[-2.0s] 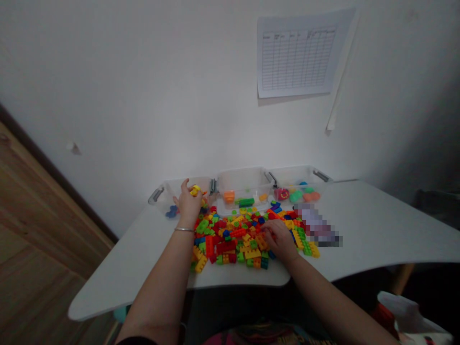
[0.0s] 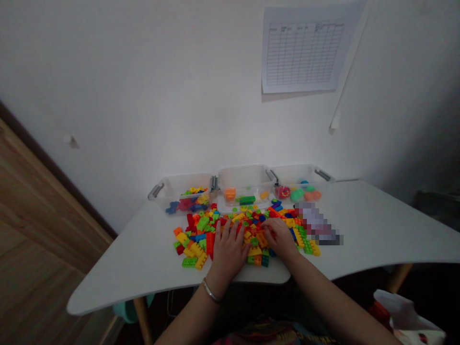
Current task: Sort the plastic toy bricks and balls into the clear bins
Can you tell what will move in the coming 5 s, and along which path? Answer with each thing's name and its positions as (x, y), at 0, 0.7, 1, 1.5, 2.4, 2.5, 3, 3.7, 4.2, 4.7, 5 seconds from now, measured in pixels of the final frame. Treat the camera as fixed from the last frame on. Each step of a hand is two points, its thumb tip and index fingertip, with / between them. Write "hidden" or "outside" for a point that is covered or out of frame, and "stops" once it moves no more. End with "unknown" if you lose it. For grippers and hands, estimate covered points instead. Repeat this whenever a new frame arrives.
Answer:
long orange toy brick: (239, 230) (239, 230) (239, 230) (240, 229) (267, 170) (262, 173) (259, 189) (259, 196) stops
left hand: (248, 243)/(246, 228) (240, 242)/(235, 225) (239, 243)/(234, 226) (238, 241)/(234, 223) (235, 240)/(236, 229) stops
right hand: (265, 228)/(260, 228) (267, 221)/(263, 216) (247, 227)/(244, 222) (245, 229)/(241, 224) (271, 174)/(271, 175) (267, 176)/(268, 176) (262, 182)/(262, 182) (262, 199)/(258, 194) (263, 222)/(260, 215) stops

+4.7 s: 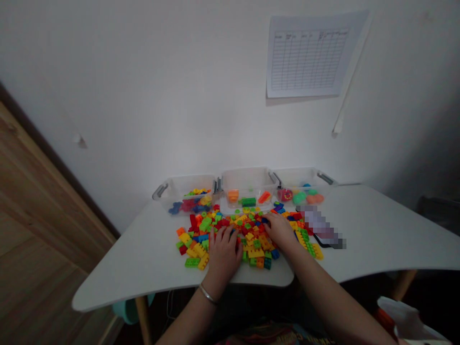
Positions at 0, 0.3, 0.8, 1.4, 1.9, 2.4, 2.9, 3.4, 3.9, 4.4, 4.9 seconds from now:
small blue toy brick: (264, 220) (265, 220) (273, 202) (259, 177) (258, 180) hidden hidden hidden hidden hidden hidden
small yellow toy brick: hidden hidden hidden hidden hidden hidden hidden hidden (258, 223) (258, 221) (255, 213)
right hand: (266, 223)/(261, 217) (267, 223)/(262, 217) (273, 206)/(272, 199) (260, 180)/(259, 174) (258, 182)/(257, 177) (259, 180)/(258, 174) (256, 213)/(253, 209) (260, 219)/(256, 213) (260, 228)/(257, 226) (258, 228)/(255, 224) (259, 215)/(254, 210)

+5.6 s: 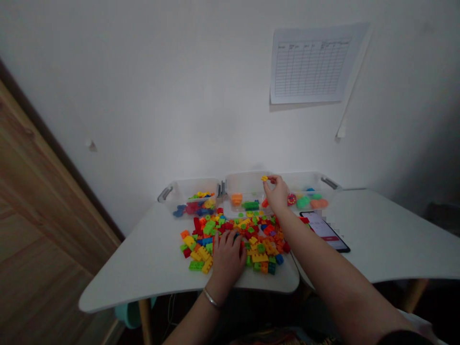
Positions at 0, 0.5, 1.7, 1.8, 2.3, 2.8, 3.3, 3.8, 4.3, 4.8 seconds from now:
short orange toy brick: hidden hidden (271, 228) (271, 228) (268, 227) (265, 220) (278, 182) (267, 179) (262, 190) (258, 200)
right hand: (265, 182)/(268, 178) (264, 187)/(267, 181) (268, 231)/(271, 226) (267, 231)/(271, 226) (265, 231)/(271, 226) (263, 223)/(263, 212) (277, 187)/(281, 178) (264, 182)/(269, 175) (263, 185)/(267, 176) (269, 193)/(270, 186)

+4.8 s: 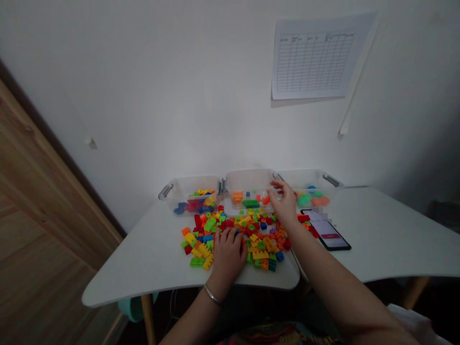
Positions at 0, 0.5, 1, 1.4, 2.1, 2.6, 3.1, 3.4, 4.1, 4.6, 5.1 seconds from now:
small blue toy brick: (263, 226) (263, 226) (264, 225) (264, 225) (263, 223) (272, 199) (270, 174) (266, 178) (258, 197) stops
right hand: (269, 190)/(271, 183) (266, 226)/(263, 223) (265, 227)/(266, 225) (265, 226)/(265, 223) (268, 221)/(267, 222) (277, 199)/(277, 200) (273, 176)/(274, 178) (270, 178)/(271, 180) (268, 191)/(267, 193) (270, 218)/(268, 216) (266, 221)/(267, 220)

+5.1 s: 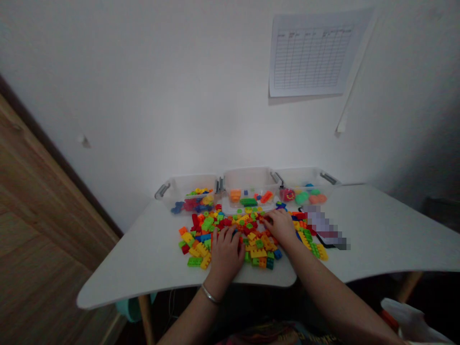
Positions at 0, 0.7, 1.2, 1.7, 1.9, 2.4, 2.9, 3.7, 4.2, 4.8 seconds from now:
small light orange toy brick: hidden hidden (263, 219) (263, 216) (269, 206) (267, 174) (256, 193) hidden hidden hidden
right hand: (264, 220)/(265, 219) (261, 219)/(261, 217) (265, 216)/(265, 218) (269, 214)/(268, 215) (273, 208)/(273, 207) (268, 173)/(271, 174) (266, 175)/(267, 177) (266, 214)/(265, 215) (267, 222)/(266, 222) (260, 223)/(263, 220)

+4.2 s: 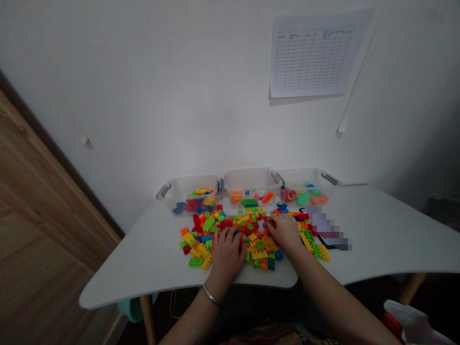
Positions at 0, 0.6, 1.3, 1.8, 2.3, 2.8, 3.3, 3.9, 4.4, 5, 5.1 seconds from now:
small purple toy brick: (265, 224) (263, 223) (263, 222) (266, 206) (272, 176) (265, 181) hidden hidden hidden hidden hidden
right hand: (268, 223)/(267, 223) (261, 223)/(264, 221) (261, 223)/(265, 222) (265, 209)/(266, 206) (270, 179)/(271, 174) (264, 183)/(263, 179) (263, 185)/(260, 183) (271, 216)/(268, 214) (274, 221)/(274, 217) (269, 219)/(268, 215) (264, 220)/(263, 215)

